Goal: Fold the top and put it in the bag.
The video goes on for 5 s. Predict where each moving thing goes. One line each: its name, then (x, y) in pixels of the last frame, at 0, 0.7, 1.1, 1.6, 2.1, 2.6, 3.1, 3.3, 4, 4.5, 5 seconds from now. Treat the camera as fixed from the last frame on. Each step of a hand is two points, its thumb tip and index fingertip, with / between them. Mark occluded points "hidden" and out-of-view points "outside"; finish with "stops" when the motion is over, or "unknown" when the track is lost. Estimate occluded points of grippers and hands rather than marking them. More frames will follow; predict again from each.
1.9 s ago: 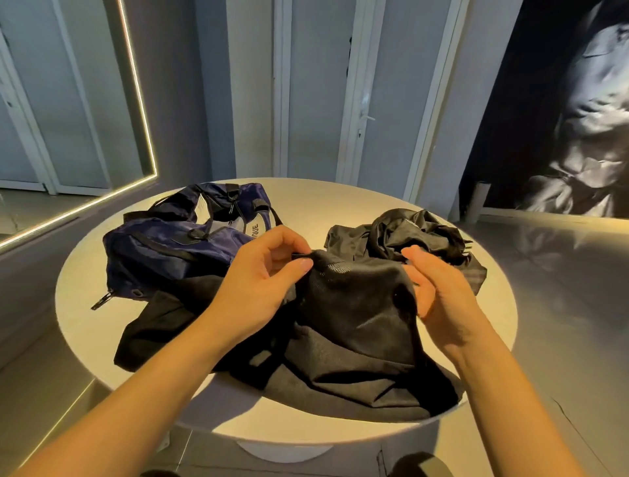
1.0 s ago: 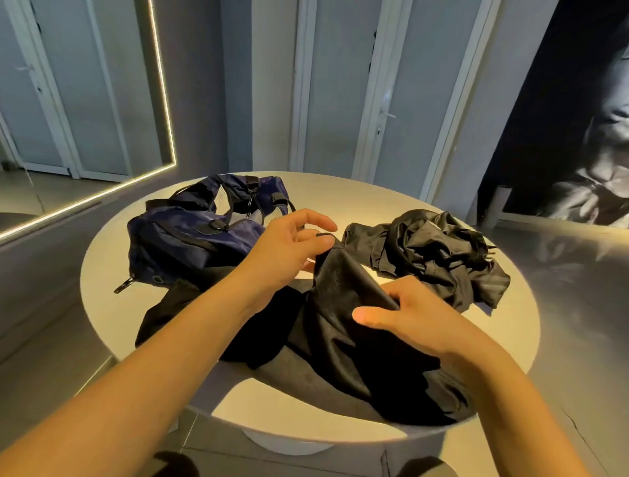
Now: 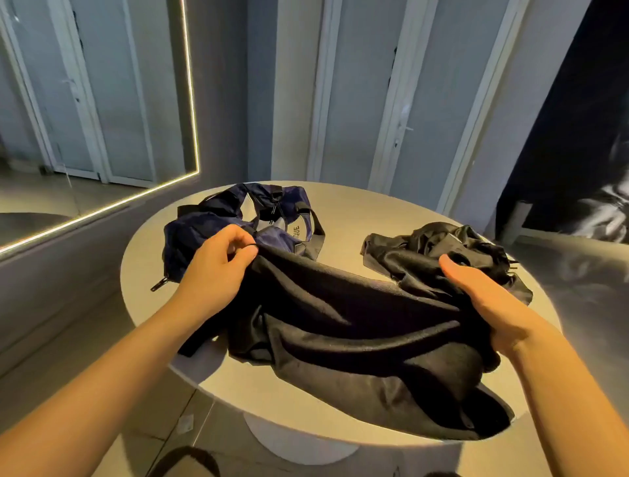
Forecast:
black T-shirt with white sleeve stripes: (359, 339) (365, 270) (366, 209) (344, 306) (337, 341) (327, 322) (312, 333) (308, 341) (299, 343) (298, 337) (295, 331)
left hand: (254, 245)/(255, 249) (162, 88)/(183, 89) outside (208, 100)/(198, 114) (271, 249)/(257, 247) (282, 234)/(264, 232) (260, 254)/(247, 224) (240, 266)/(230, 247) (221, 261)/(215, 262) (218, 270)/(209, 264) (217, 255)/(209, 263)
right hand: (430, 259)/(418, 281) (572, 32)/(546, 80) unknown

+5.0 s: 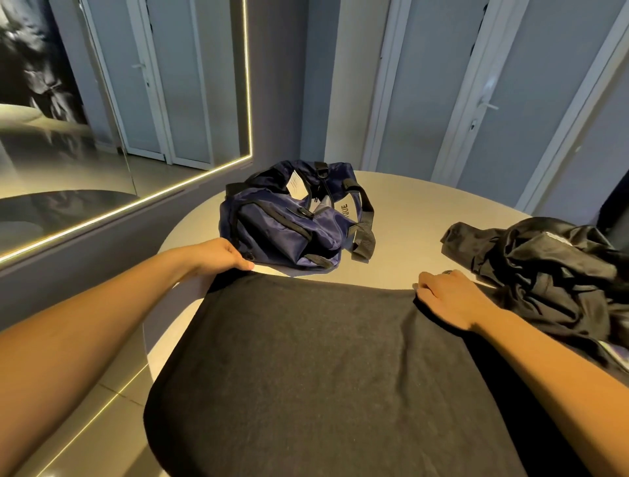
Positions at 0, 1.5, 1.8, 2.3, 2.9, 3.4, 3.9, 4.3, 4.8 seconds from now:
black T-shirt with white sleeve stripes: (344, 379) (353, 393) (361, 423) (368, 442) (368, 447) (380, 448) (375, 439) (372, 425) (412, 409)
left hand: (254, 268)/(245, 277) (233, 258)/(238, 256) (221, 303)/(229, 291) (210, 316)/(214, 311) (213, 329)/(220, 321) (332, 371)/(320, 316) (310, 359)/(305, 306) (323, 328)/(303, 288) (464, 317)/(484, 295)
right hand: (418, 284)/(428, 298) (460, 284)/(459, 292) (454, 328)/(450, 321) (461, 332)/(462, 354) (455, 333)/(462, 361) (450, 338)/(461, 353) (488, 338)/(493, 339) (519, 365)/(515, 361) (584, 380)/(570, 358)

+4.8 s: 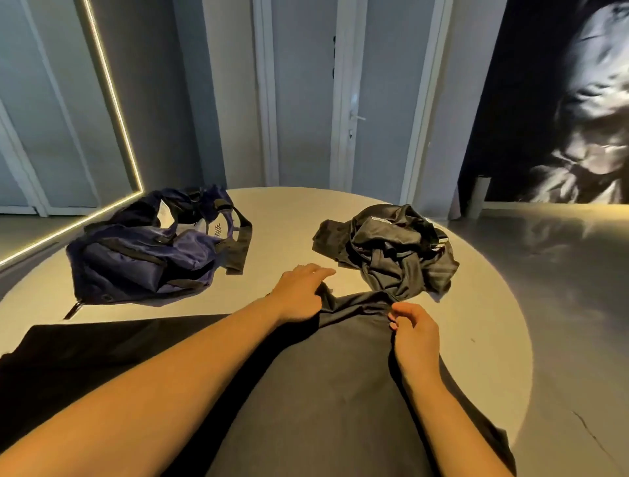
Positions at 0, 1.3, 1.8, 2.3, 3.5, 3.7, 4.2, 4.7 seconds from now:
black T-shirt with white sleeve stripes: (285, 388) (254, 418) (246, 426) (242, 426) (245, 401) (239, 396) (245, 426) (222, 427)
left hand: (316, 297)/(332, 274) (263, 360)/(257, 322) (261, 358)/(257, 320) (259, 360)/(257, 319) (204, 327)/(172, 306) (205, 321)/(173, 301) (313, 358)/(300, 320) (380, 421)/(362, 363)
right hand: (401, 319)/(391, 305) (406, 323)/(410, 302) (396, 322)/(415, 320) (417, 363)/(422, 362) (358, 319)/(370, 297) (353, 312)/(366, 292) (436, 343)/(434, 326) outside

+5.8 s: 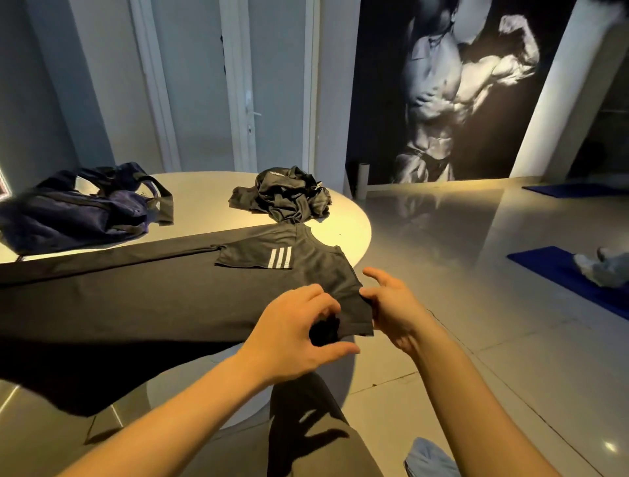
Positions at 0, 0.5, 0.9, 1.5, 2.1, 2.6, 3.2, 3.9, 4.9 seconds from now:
black T-shirt with white sleeve stripes: (187, 300) (168, 295) (195, 279) (206, 282) (197, 285) (198, 288) (196, 287) (195, 289) (170, 286)
left hand: (359, 344)/(337, 318) (316, 272)/(315, 269) (280, 184)/(284, 192) (246, 230)/(239, 241) (254, 231)/(245, 235) (258, 234)/(247, 236) (185, 251)/(175, 249) (169, 357)/(157, 358) outside
right hand: (360, 292)/(357, 270) (338, 254)/(326, 251) (337, 234)/(332, 239) (336, 258)/(344, 269) (342, 257)/(348, 268) (346, 259)/(349, 269) (233, 254)/(235, 254) (231, 262)/(249, 265) (234, 257)/(250, 265)

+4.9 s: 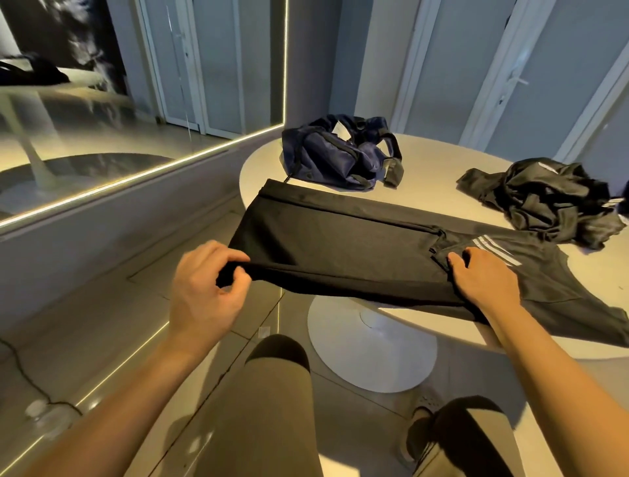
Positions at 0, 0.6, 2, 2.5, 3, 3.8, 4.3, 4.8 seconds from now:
black T-shirt with white sleeve stripes: (388, 256) (399, 247) (391, 251) (399, 257) (402, 257) (403, 255) (398, 249) (389, 250)
left hand: (240, 265)/(247, 261) (253, 211)/(254, 222) (246, 233)/(246, 236) (365, 248)/(357, 227) (366, 256)/(361, 229) (328, 235)/(328, 219) (266, 248)/(270, 253) (234, 245)/(233, 250)
right hand: (453, 252)/(465, 268) (346, 267)/(367, 270) (376, 254)/(386, 259) (481, 238)/(491, 237) (512, 254)/(529, 253) (442, 261)/(461, 250) (442, 260)/(462, 249) (409, 238)/(420, 231)

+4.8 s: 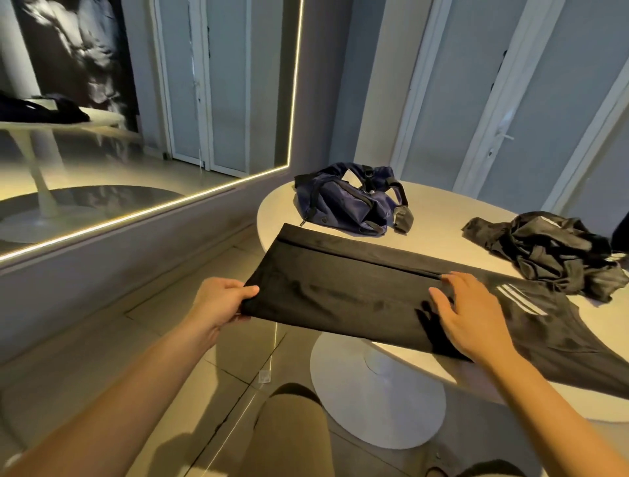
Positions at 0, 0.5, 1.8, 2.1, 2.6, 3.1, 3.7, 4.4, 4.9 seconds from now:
black T-shirt with white sleeve stripes: (413, 300) (408, 305) (422, 321) (438, 318) (477, 319) (466, 325) (418, 322) (434, 322) (462, 336)
left hand: (258, 290)/(257, 294) (255, 291)/(253, 293) (279, 253)/(268, 258) (298, 225)/(294, 223) (411, 224)/(411, 224) (424, 256)/(418, 249) (360, 275)/(337, 267) (407, 300)/(392, 274) (406, 312)/(381, 287)
right hand: (432, 288)/(440, 282) (259, 321)/(267, 299) (306, 290)/(305, 295) (330, 290)/(325, 289) (462, 323)/(446, 316) (488, 353)/(504, 361) (476, 342)/(487, 349) (478, 329)/(488, 311) (553, 361)/(545, 348)

